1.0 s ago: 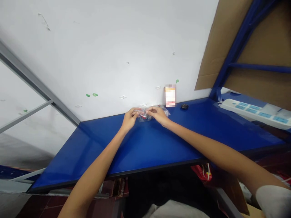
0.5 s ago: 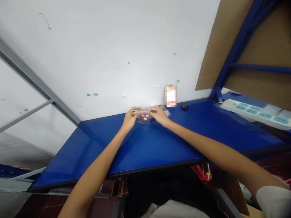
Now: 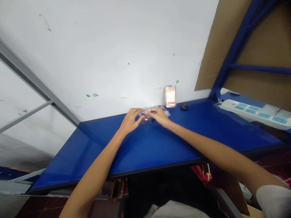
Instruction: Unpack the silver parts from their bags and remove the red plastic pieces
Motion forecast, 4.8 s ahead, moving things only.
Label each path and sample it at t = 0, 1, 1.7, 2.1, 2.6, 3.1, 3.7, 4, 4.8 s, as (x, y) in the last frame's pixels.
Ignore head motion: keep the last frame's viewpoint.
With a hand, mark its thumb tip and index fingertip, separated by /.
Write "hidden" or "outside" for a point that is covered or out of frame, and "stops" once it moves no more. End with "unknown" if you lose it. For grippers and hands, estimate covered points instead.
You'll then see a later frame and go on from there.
left hand: (144, 117)/(146, 111) (140, 111)/(142, 109) (141, 111)/(140, 113) (141, 112)/(140, 114) (141, 113)/(139, 116) (142, 114)/(141, 116) (140, 113)/(140, 115) (142, 116)/(141, 115) (140, 119)/(140, 120)
right hand: (145, 113)/(145, 115) (145, 111)/(145, 114) (145, 115)/(145, 105) (145, 112)/(146, 112) (145, 113)/(145, 113) (147, 111)/(146, 110) (146, 114)/(145, 111) (145, 115)/(146, 115) (145, 119)/(145, 120)

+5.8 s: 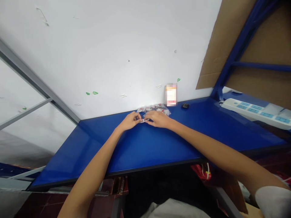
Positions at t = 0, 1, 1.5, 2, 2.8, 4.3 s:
clear plastic bag with silver parts: (144, 121) (148, 114) hidden hidden hidden hidden
left hand: (142, 120)/(142, 120) (136, 114)/(135, 113) (140, 116)/(141, 118) (142, 115)/(140, 109) (138, 115)/(139, 112) (144, 115)/(143, 112)
right hand: (147, 121)/(145, 121) (152, 110)/(148, 110) (152, 114)/(149, 108) (141, 123)/(138, 114) (152, 119)/(149, 117) (146, 116)/(147, 111)

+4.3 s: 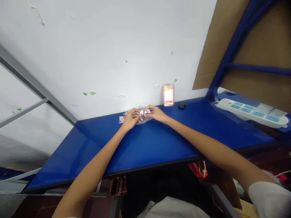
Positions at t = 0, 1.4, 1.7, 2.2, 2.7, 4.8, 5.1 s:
clear plastic bag: (144, 115) (137, 115) (134, 112) (130, 110) (143, 113) (134, 108) (116, 112)
round silver and red part: (143, 114) (140, 115) (143, 116) (156, 114) (161, 117) stops
left hand: (142, 115)/(141, 113) (133, 107)/(133, 109) (130, 105)/(129, 107) (124, 105)/(124, 107) (135, 111)/(135, 112) (130, 110)/(126, 108) (112, 114)/(108, 112)
right hand: (144, 116)/(145, 112) (142, 117)/(140, 112) (141, 118)/(140, 115) (155, 116)/(154, 114) (160, 117)/(157, 116) (158, 116)/(156, 115) (160, 115)/(158, 116)

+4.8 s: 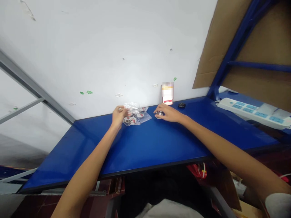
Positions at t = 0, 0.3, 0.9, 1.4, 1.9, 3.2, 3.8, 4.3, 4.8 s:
clear plastic bag: (130, 108) (114, 112) (112, 115) stops
clear plastic bag: hidden hidden (127, 115) (135, 108) (148, 115) (155, 100) (157, 100) (160, 99) (161, 97)
round silver and red part: hidden hidden hidden (135, 109) (148, 117) (146, 121) (159, 116) hidden hidden
left hand: (127, 109)/(124, 107) (110, 114)/(105, 111) (127, 114)/(126, 111) (131, 106)/(133, 109) (144, 112)/(148, 112) (149, 121)/(148, 122) (159, 123)/(161, 121) (174, 117)/(171, 114) (169, 113)/(171, 111)
right hand: (156, 116)/(154, 115) (159, 115)/(157, 116) (158, 114)/(154, 112) (152, 112)/(149, 110) (151, 111)/(150, 113) (164, 97)/(164, 93) (166, 96)/(166, 94) (170, 94)/(171, 93) (171, 94)/(172, 92)

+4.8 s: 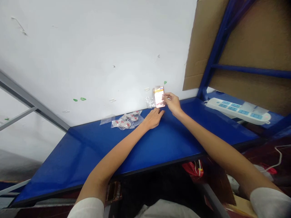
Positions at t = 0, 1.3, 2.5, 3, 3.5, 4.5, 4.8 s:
clear plastic bag: (153, 101) (153, 99) (151, 103) (144, 111) (125, 116) (95, 124) (95, 124)
clear plastic bag: hidden hidden hidden hidden (138, 121) (143, 113) (140, 113)
left hand: (162, 115)/(164, 113) (149, 117)/(149, 116) (156, 123)/(155, 121) (141, 114)/(139, 113) unknown
right hand: (162, 97)/(163, 95) (164, 98)/(164, 95) (161, 100)/(161, 98) (152, 107)/(153, 105) (148, 116)/(145, 111) (147, 108)/(148, 110) (145, 112)/(143, 115)

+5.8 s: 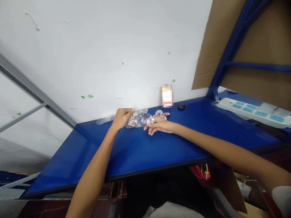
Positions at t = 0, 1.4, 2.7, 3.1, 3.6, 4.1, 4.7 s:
clear plastic bag: (139, 117) (111, 114) (110, 117) stops
round silver and red part: (166, 114) (166, 114) (162, 107) (163, 108) (166, 111) stops
round silver and red part: (150, 121) (148, 122) (158, 121) stops
left hand: (134, 108)/(130, 118) (109, 107)/(108, 107) (156, 125)/(159, 122) (156, 125)/(159, 122) (154, 124)/(157, 121) (153, 124)/(156, 122) (137, 115)/(139, 113)
right hand: (147, 124)/(144, 125) (147, 120)/(144, 122) (159, 108)/(158, 104) (160, 113)/(159, 108) (163, 107)/(162, 109) (164, 109)/(163, 109) (164, 111)/(162, 112)

